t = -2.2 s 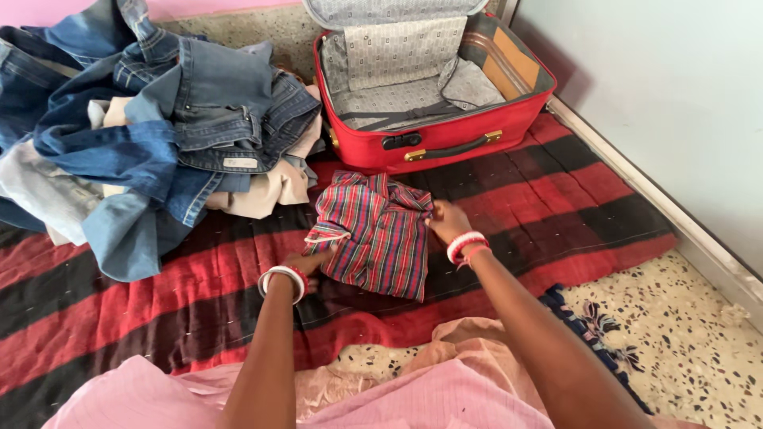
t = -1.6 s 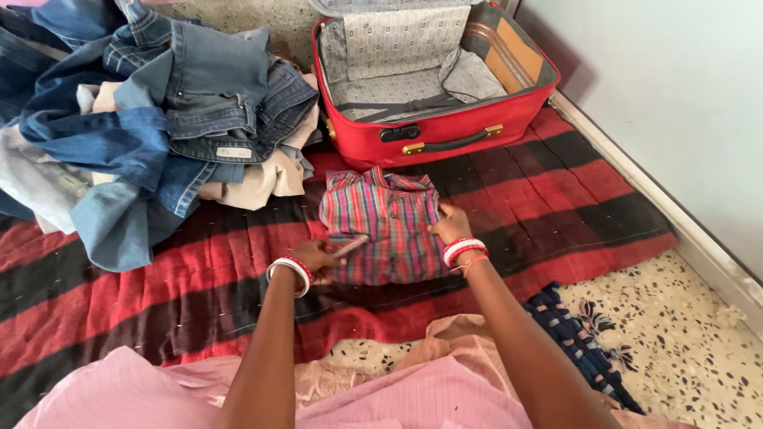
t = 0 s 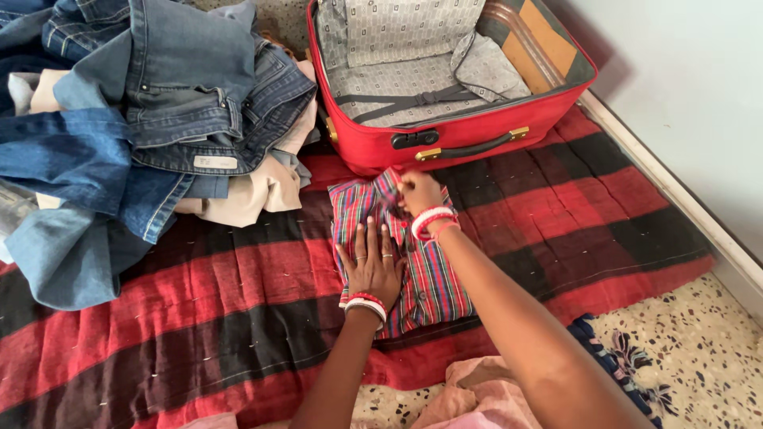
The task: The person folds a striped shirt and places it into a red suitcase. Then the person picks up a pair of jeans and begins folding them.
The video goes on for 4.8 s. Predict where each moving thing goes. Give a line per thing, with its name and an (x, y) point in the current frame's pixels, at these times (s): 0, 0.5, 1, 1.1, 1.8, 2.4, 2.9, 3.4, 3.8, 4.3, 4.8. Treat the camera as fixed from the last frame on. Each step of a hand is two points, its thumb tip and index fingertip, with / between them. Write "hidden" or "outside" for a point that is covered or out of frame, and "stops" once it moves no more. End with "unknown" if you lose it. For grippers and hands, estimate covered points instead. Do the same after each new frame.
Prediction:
red multicolored striped shirt: (399, 253) (405, 253) (406, 260) (407, 271) (427, 142) (425, 48) (404, 52) (399, 96) (392, 91) (394, 84) (405, 75)
left hand: (405, 259)/(382, 225) (381, 247)/(351, 223) (366, 257)/(348, 262) (371, 257)/(353, 260) (375, 148)/(349, 141) (375, 58)/(358, 59) (359, 56)/(351, 60) (382, 102)/(357, 87) (375, 150)/(371, 116) (389, 114)/(386, 99) (289, 90)/(280, 75)
right hand: (401, 184)/(400, 185) (438, 225)/(439, 215) (446, 259)/(453, 260) (447, 263)/(458, 262) (475, 152)/(479, 146) (467, 69)/(473, 69) (444, 62)/(450, 63) (430, 94)/(441, 84) (417, 151)/(401, 108) (409, 127)/(391, 110) (336, 95)/(325, 75)

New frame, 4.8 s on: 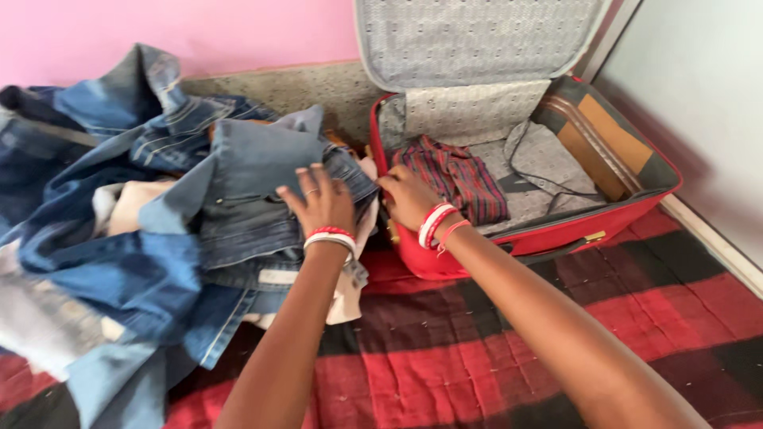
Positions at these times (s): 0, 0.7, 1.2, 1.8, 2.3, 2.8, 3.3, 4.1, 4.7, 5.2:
light blue faded jeans: (268, 197) (324, 244) (401, 309) (500, 342) (575, 348) (583, 344) (685, 298) (459, 345) (509, 360) (577, 362)
left hand: (341, 198)/(332, 182) (396, 298)/(367, 251) (354, 314)/(347, 279) (384, 331)/(365, 251) (455, 296)/(470, 262) (446, 263)/(449, 244) (525, 237)/(577, 225) (399, 319)/(401, 316) (486, 358)/(458, 344) (451, 334)/(437, 326)
right hand: (388, 201)/(377, 182) (376, 243)/(378, 255) (455, 281)/(455, 279) (622, 340)/(602, 317) (703, 388)/(668, 353) (681, 363)/(655, 337) (748, 314)/(739, 296) outside/(498, 342) (555, 361)/(565, 339) (678, 333)/(689, 316)

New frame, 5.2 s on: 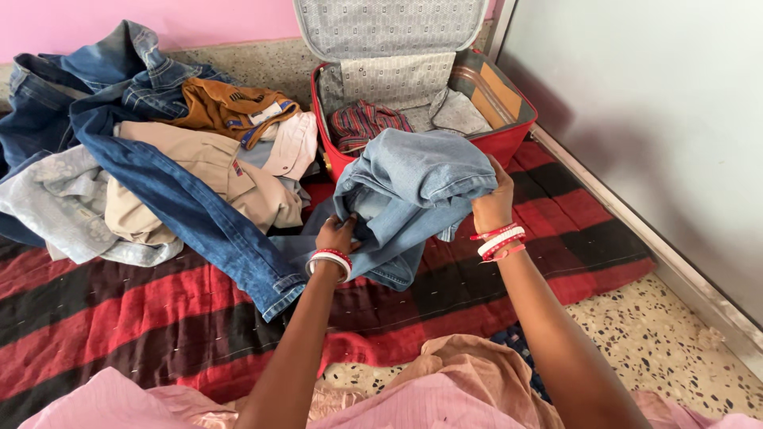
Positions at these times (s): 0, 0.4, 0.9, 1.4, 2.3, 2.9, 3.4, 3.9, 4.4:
light blue faded jeans: (408, 197) (397, 205) (393, 227) (385, 229) (404, 203) (384, 229) (380, 234) (372, 231) (406, 157)
left hand: (353, 215)/(348, 217) (379, 200)/(381, 213) (390, 216)/(389, 232) (403, 242)/(397, 238) (382, 209)/(370, 198) (359, 220)/(302, 203) (367, 227)/(323, 180) (309, 226)/(306, 208) (246, 177)/(245, 151)
right hand: (462, 174)/(464, 161) (435, 203)/(466, 154) (404, 260)/(434, 206) (400, 251)/(429, 224) (454, 198)/(453, 167) (430, 262)/(432, 211) (405, 280)/(405, 241) (432, 246)/(439, 235) (535, 122)/(540, 99)

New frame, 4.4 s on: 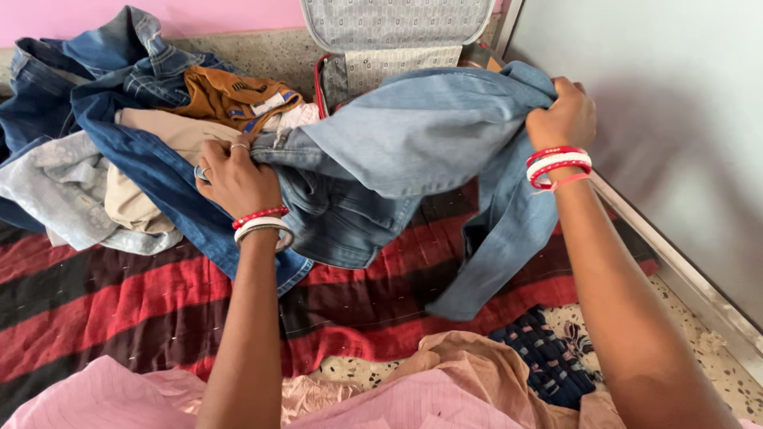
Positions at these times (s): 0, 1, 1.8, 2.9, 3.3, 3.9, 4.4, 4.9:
light blue faded jeans: (411, 149) (410, 232) (408, 228) (400, 254) (410, 266) (418, 259) (428, 235) (432, 244)
left hand: (252, 167)/(252, 141) (340, 257)/(340, 246) (359, 271)/(356, 251) (337, 223)/(336, 213) (337, 240)/(337, 235) (338, 244)/(349, 240) (393, 217)/(362, 204) (366, 247)/(355, 236)
right hand: (544, 116)/(550, 93) (422, 263)/(424, 249) (423, 246)/(418, 240) (406, 215)/(406, 206) (404, 269)/(401, 264) (410, 304)/(407, 298) (398, 210)/(401, 205) (372, 237)/(377, 234)

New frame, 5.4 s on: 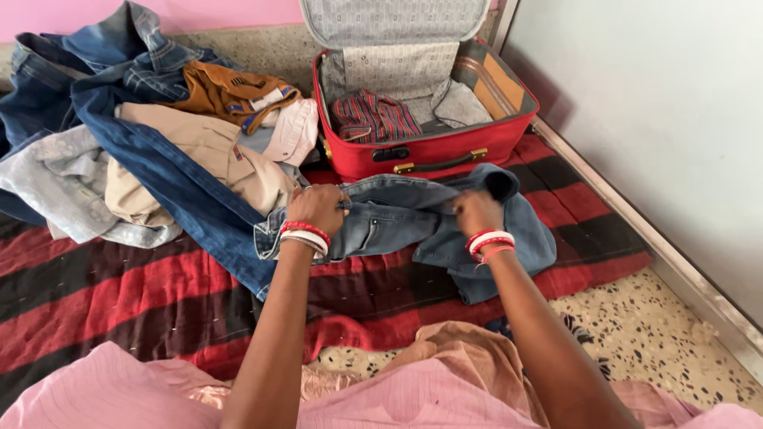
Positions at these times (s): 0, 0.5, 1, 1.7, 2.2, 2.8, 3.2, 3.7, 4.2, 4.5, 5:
light blue faded jeans: (417, 223) (410, 215) (405, 215) (407, 220) (409, 218) (408, 213) (407, 215) (406, 219) (404, 219) (405, 221) (404, 206)
left hand: (347, 209)/(346, 201) (327, 205)/(326, 194) (338, 210)/(340, 202) (364, 216)/(372, 210) (358, 201)/(361, 190) (336, 189)/(338, 182) (337, 193)/(334, 185) (338, 197)/(335, 189) (335, 192)/(332, 185) (339, 193)/(337, 186) (318, 179)/(320, 174)
right hand: (456, 208)/(448, 200) (450, 210)/(446, 204) (392, 236)/(406, 213) (397, 192)/(397, 185) (407, 192)/(408, 183) (423, 208)/(433, 192) (443, 202)/(440, 193) (423, 188)/(426, 189) (422, 206)/(426, 203) (415, 237)/(414, 218) (424, 198)/(435, 196)

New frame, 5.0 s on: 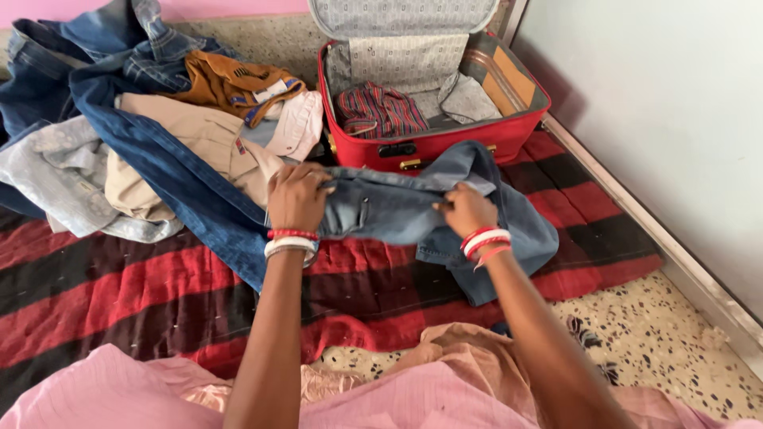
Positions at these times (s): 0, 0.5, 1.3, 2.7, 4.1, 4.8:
light blue faded jeans: (415, 212) (401, 229) (391, 234) (390, 216) stops
left hand: (326, 184)/(328, 179) (372, 222)/(362, 191) (371, 215)/(370, 200) (352, 184)/(355, 170) (313, 176)/(310, 156) (318, 180)/(314, 162)
right hand: (435, 203)/(445, 201) (400, 222)/(406, 219) (437, 211)/(441, 176) (396, 221)/(418, 196) (460, 188)/(466, 189) (452, 209)/(453, 200)

